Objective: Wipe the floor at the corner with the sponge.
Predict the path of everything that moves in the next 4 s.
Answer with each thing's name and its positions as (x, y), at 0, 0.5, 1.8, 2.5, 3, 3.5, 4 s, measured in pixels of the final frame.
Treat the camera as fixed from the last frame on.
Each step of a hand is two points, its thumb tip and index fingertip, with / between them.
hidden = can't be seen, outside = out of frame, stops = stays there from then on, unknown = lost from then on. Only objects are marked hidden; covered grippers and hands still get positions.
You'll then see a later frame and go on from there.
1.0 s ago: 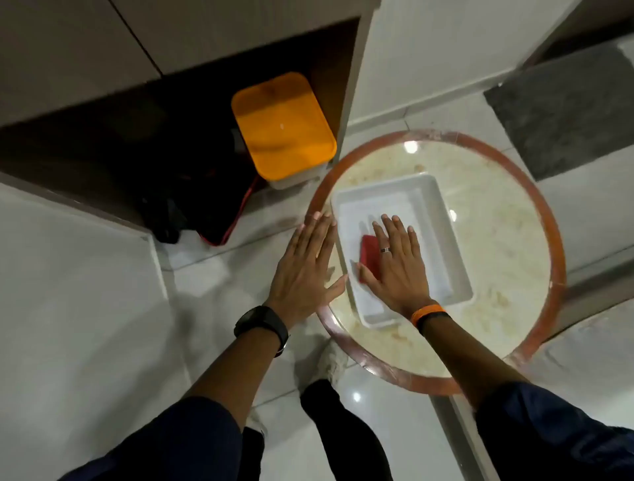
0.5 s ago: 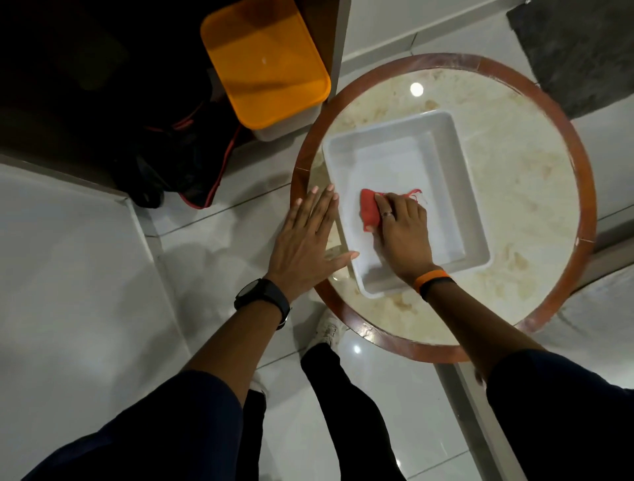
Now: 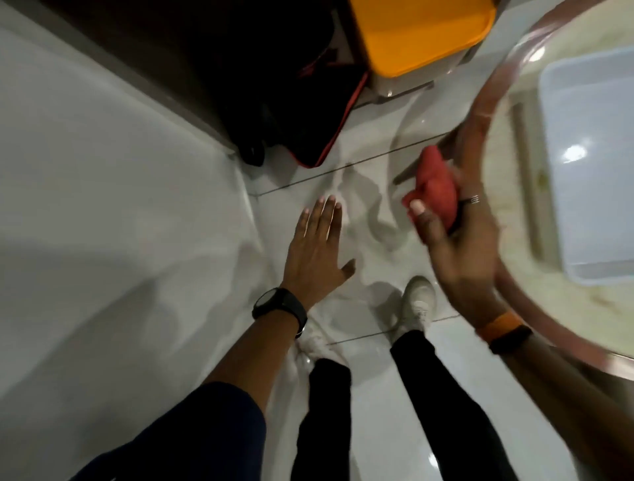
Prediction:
red sponge cloth: (434, 190) (282, 268) (268, 264) (277, 294) (268, 258) (292, 298) (509, 225)
left hand: (356, 260)/(334, 204) (257, 272)/(249, 237) (254, 263)/(247, 226) (255, 271)/(251, 237) (253, 272)/(250, 237) (268, 278)/(262, 240) (414, 255)/(392, 192)
right hand: (419, 200)/(443, 166) (276, 260)/(282, 258) (268, 261)/(275, 254) (276, 291)/(283, 281) (262, 262)/(272, 249) (289, 300)/(292, 289) (501, 256)/(518, 184)

